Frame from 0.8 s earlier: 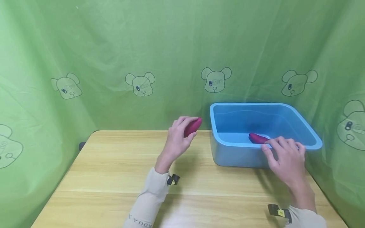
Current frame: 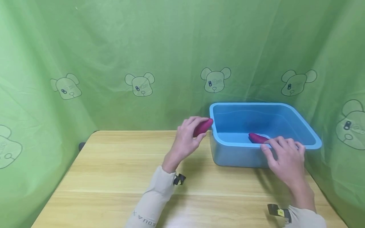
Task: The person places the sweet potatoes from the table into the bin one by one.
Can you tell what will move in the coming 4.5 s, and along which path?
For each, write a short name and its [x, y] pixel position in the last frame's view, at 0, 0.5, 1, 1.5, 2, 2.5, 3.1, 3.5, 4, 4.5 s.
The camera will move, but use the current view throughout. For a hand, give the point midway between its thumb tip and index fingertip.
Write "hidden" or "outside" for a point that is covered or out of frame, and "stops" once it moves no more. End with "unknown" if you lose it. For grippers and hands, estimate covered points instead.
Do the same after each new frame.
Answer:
purple sweet potato: [202, 127] [210, 126] [220, 125] [229, 126] [240, 126] [245, 127] [241, 131] [236, 134] [231, 138] [231, 138]
left hand: [216, 126] [223, 125] [231, 125] [241, 125] [251, 125] [257, 126] [252, 131] [251, 131] [244, 132] [232, 130]

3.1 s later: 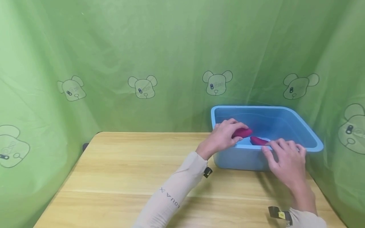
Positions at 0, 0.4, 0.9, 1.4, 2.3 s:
purple sweet potato: [241, 133] [236, 136] [231, 140] stops
left hand: [254, 133] [253, 134] [245, 134] [233, 133] [201, 133]
right hand: [272, 146] [272, 146] [272, 146] [272, 145] [261, 137]

